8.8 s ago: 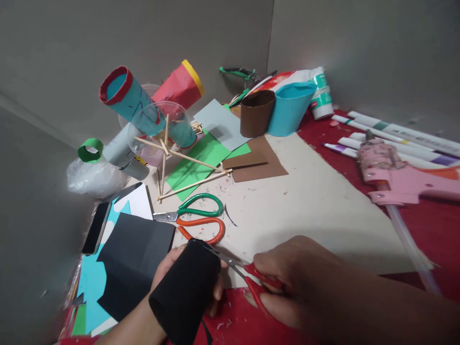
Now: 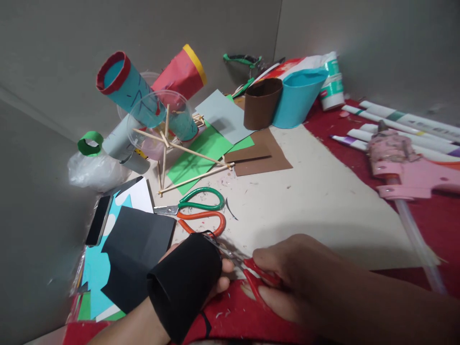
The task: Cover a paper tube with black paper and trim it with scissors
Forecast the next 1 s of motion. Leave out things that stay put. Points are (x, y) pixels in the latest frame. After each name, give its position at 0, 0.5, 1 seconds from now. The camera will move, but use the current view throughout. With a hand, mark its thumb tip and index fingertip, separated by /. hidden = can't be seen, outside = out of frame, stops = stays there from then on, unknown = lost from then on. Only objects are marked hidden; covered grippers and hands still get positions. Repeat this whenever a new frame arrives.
right hand: (261, 288)/(283, 297) (257, 286)/(277, 295) (276, 288)/(290, 293)

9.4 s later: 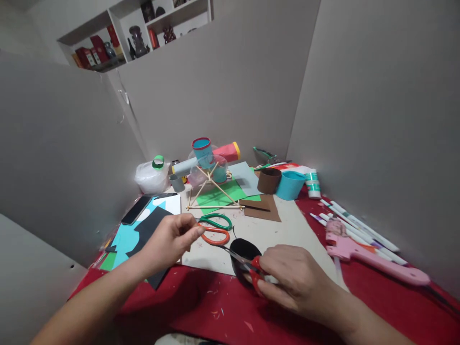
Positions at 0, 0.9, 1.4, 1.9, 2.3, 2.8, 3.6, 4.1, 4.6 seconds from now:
small red-handled scissors: (252, 267) (260, 289) (281, 261) (261, 273) (251, 276) (250, 285) (251, 289) (269, 288) (303, 252)
left hand: (209, 228)/(193, 243) (191, 269)/(172, 288) (209, 330)/(216, 302) unknown
right hand: (255, 267)/(263, 281) (262, 290)/(273, 299) (261, 261)/(278, 271) (255, 277)/(269, 284) (259, 281)/(267, 290) (260, 290)/(266, 291) (254, 299)/(273, 301) (271, 304)/(288, 306) (280, 256)/(298, 260)

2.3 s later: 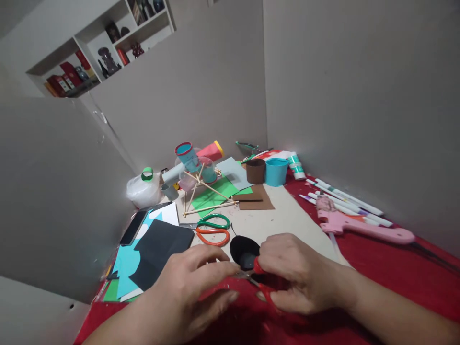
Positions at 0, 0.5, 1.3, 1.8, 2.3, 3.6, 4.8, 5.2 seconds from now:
black paper-covered tube: (244, 252) (244, 252) (244, 252) (244, 252) (244, 252) (229, 240) (234, 278) (218, 258)
small red-handled scissors: (255, 276) (257, 285) (258, 290) (273, 286) (295, 241) (272, 219) (259, 233) (257, 227)
left hand: (231, 290)/(244, 273) (234, 286)/(251, 287) (227, 284)/(243, 293) (192, 266)/(188, 286) unknown
right hand: (264, 280)/(273, 287) (266, 289)/(273, 289) (262, 300)/(281, 298) (277, 303)/(294, 301) (276, 250)/(294, 250) (259, 229)/(270, 236) (250, 242)/(259, 244) (249, 238)/(259, 242)

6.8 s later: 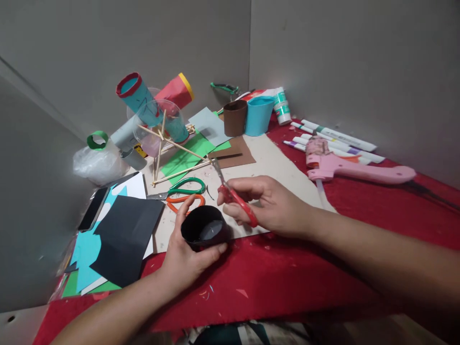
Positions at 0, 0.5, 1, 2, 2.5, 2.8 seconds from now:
black paper-covered tube: (205, 229) (205, 226) (207, 242) (177, 257) (174, 254) (182, 239)
small red-handled scissors: (228, 193) (220, 239) (227, 259) (220, 199) (213, 214) (213, 214)
left hand: (226, 244)/(195, 196) (221, 245)/(196, 195) (167, 206)/(191, 205) (165, 218)/(183, 215) (157, 219)/(177, 215) (158, 215)/(177, 203)
right hand: (213, 211)/(229, 214) (216, 262)/(222, 248) (221, 275)/(229, 262) (229, 205)/(235, 200) (219, 201)/(230, 201) (185, 258)/(153, 244)

